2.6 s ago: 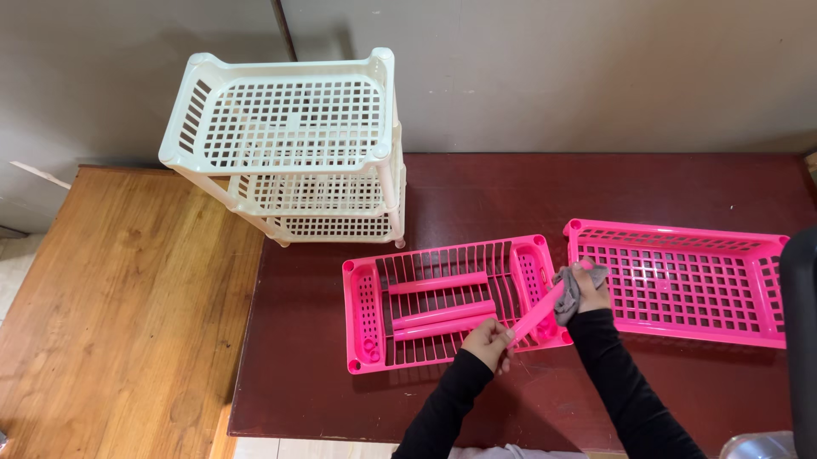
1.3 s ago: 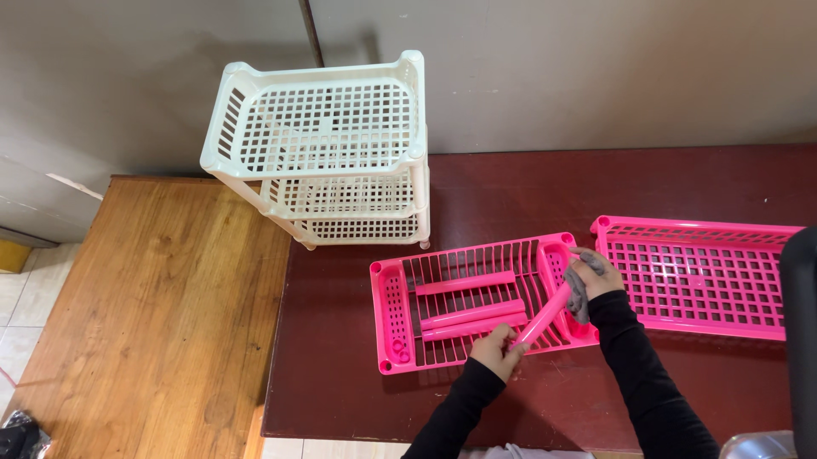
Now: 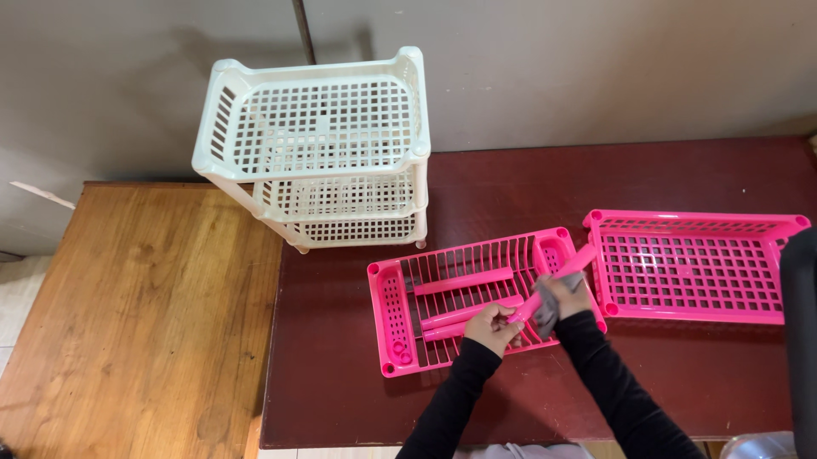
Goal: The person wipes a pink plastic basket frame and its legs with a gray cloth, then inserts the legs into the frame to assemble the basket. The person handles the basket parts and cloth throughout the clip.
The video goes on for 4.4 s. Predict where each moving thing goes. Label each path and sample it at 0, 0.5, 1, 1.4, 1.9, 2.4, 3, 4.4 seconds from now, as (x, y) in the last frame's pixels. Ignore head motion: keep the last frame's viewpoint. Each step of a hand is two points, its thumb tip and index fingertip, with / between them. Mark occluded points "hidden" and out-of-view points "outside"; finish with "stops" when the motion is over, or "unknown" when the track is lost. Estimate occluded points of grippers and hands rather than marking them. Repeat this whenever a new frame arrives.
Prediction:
gray cloth: (551, 303) (568, 313) (575, 339) (645, 314) (678, 315) (702, 298) (726, 274) (487, 297)
pink plastic leg tube: (553, 283) (569, 295) (607, 295) (631, 310) (648, 315) (660, 284) (686, 284) (659, 284)
pink plastic leg tube: (463, 280) (463, 280) (463, 280) (463, 280) (463, 280) (463, 280) (463, 280) (489, 270)
left hand: (520, 325)/(514, 315) (529, 334)/(525, 325) (560, 331)/(557, 333) (576, 337)/(564, 329) (596, 335)/(585, 330) (600, 315)/(593, 295) (550, 300)/(547, 288) (466, 307)/(462, 296)
right hand: (547, 277)/(553, 276) (564, 287)/(570, 286) (577, 315)/(585, 295) (652, 286)/(653, 285) (683, 293)/(685, 283) (707, 269)/(696, 276) (721, 259)/(741, 254) (505, 288)/(490, 277)

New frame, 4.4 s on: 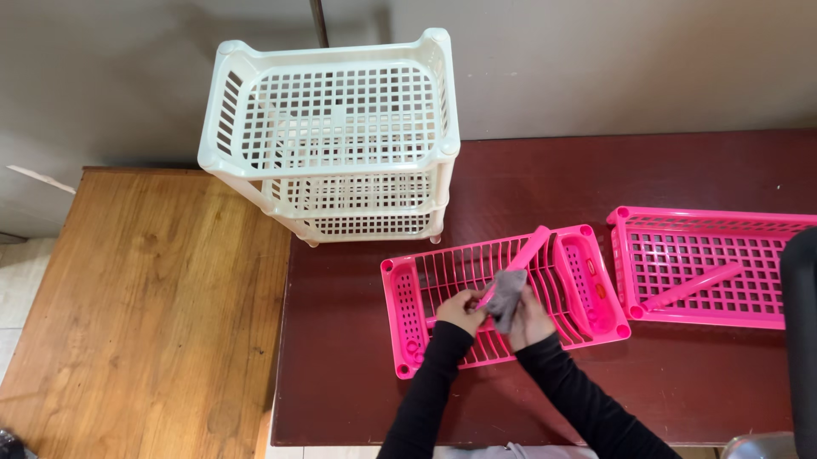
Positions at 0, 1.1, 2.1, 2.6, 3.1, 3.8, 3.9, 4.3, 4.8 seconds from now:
gray cloth: (507, 296) (531, 302) (525, 304) (528, 315) (530, 313) (559, 290) (571, 281) (554, 290) (541, 300)
pink plastic leg tube: (512, 269) (536, 269) (532, 273) (538, 290) (542, 283) (544, 290) (542, 295) (545, 289) (542, 284)
left hand: (485, 306)/(480, 295) (507, 316)/(505, 310) (507, 309)/(500, 312) (505, 319)/(498, 322) (510, 319)/(500, 321) stops
right hand: (526, 287)/(509, 275) (530, 284)/(528, 282) (527, 285)/(526, 281) (532, 295)/(529, 293) (525, 295)/(528, 290) (555, 272)/(557, 269) (567, 267)/(566, 270) (550, 274)/(548, 271) (536, 285)/(539, 276)

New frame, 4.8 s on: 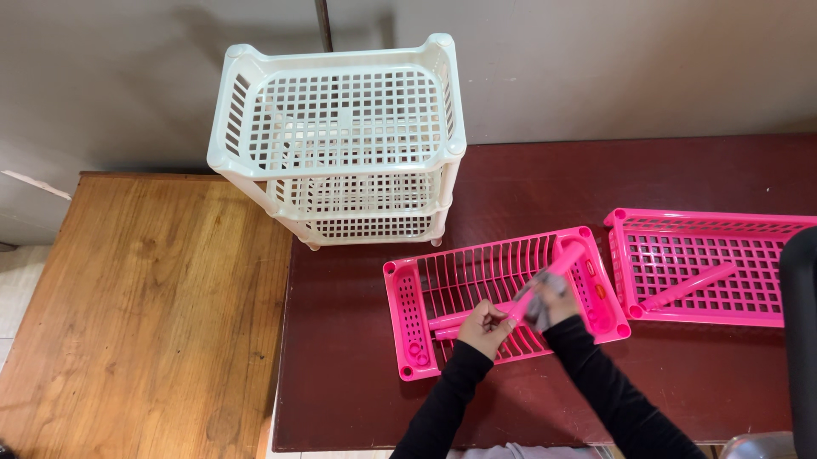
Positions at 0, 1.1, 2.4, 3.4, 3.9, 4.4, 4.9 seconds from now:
gray cloth: (541, 300) (538, 303) (565, 292) (551, 300) (534, 313) (526, 314) (526, 319)
left hand: (514, 323)/(502, 320) (520, 324)/(502, 299) (510, 329)/(506, 312) (513, 333)/(505, 314) stops
right hand: (537, 284)/(539, 275) (533, 286)/(540, 279) (566, 277)/(565, 277) (545, 285)/(547, 281) (527, 298)/(534, 290) (518, 299)/(522, 292) (518, 305)/(525, 297)

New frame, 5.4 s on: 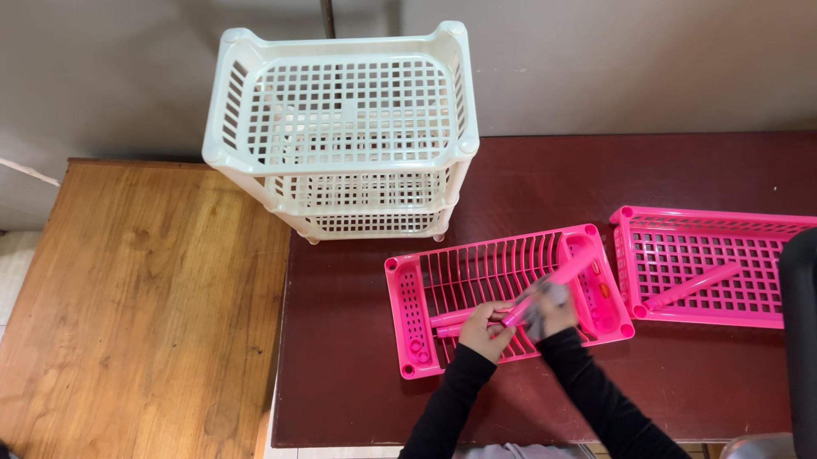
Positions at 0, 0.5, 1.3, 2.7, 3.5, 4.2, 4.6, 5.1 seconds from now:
gray cloth: (541, 307) (556, 293) (566, 289) (572, 306) (595, 278) (590, 281) (581, 284) (575, 289)
pink plastic leg tube: (551, 286) (552, 286) (559, 285) (578, 277) (577, 283) (572, 289) stops
left hand: (511, 329)/(508, 307) (516, 326)/(511, 305) (522, 324)/(517, 310) (549, 329)/(541, 318) (540, 326)/(535, 315) stops
right hand: (537, 293)/(543, 284) (548, 277)/(550, 273) (563, 274)/(561, 275) (568, 287)/(564, 283) (595, 256)/(589, 257) (583, 262)/(581, 264) (578, 262)/(575, 264) (570, 269)/(567, 271)

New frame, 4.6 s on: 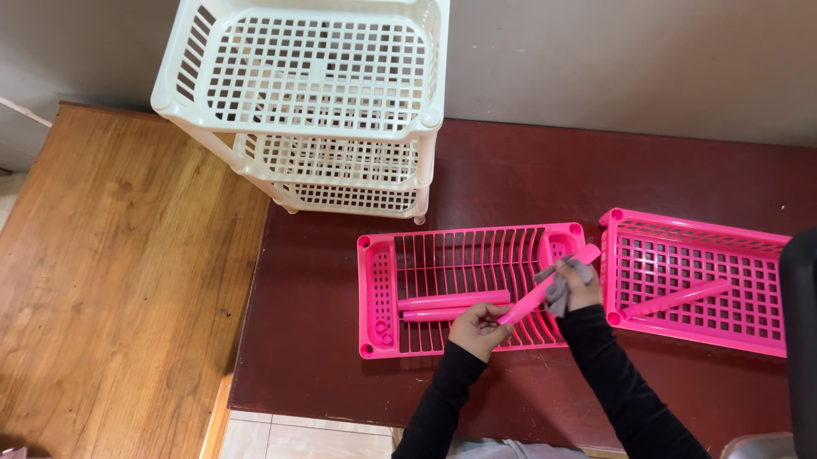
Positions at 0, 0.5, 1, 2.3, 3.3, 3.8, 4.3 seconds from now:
gray cloth: (562, 287) (556, 292) (534, 310) (559, 284) (563, 277) (561, 278) (557, 283)
left hand: (509, 327)/(506, 313) (512, 331)/(508, 315) (502, 318)/(485, 315) (513, 332)/(495, 326) (507, 332)/(491, 325) (500, 325)/(488, 322) (501, 325)/(489, 317)
right hand: (561, 264)/(558, 266) (553, 270)/(550, 272) (527, 287)/(525, 281) (551, 266)/(549, 265) (558, 257)/(553, 259) (555, 258)/(551, 261) (553, 264)/(549, 269)

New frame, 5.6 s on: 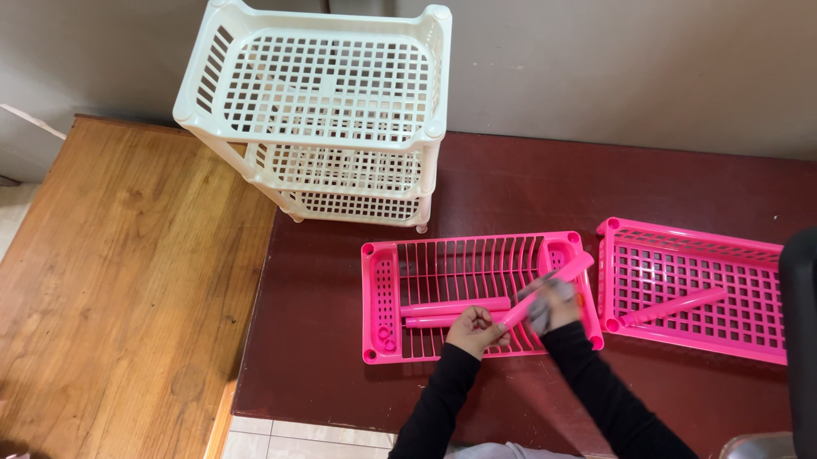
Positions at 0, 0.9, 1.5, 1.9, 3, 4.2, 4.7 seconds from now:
gray cloth: (544, 302) (575, 285) (568, 290) (566, 290) (532, 312) (572, 283) (521, 316)
right hand: (541, 288)/(539, 284) (576, 268)/(592, 259) (561, 271)/(565, 268) (565, 277)/(570, 272) (525, 296)/(534, 285) (565, 263)/(563, 267) (518, 293)/(521, 289)

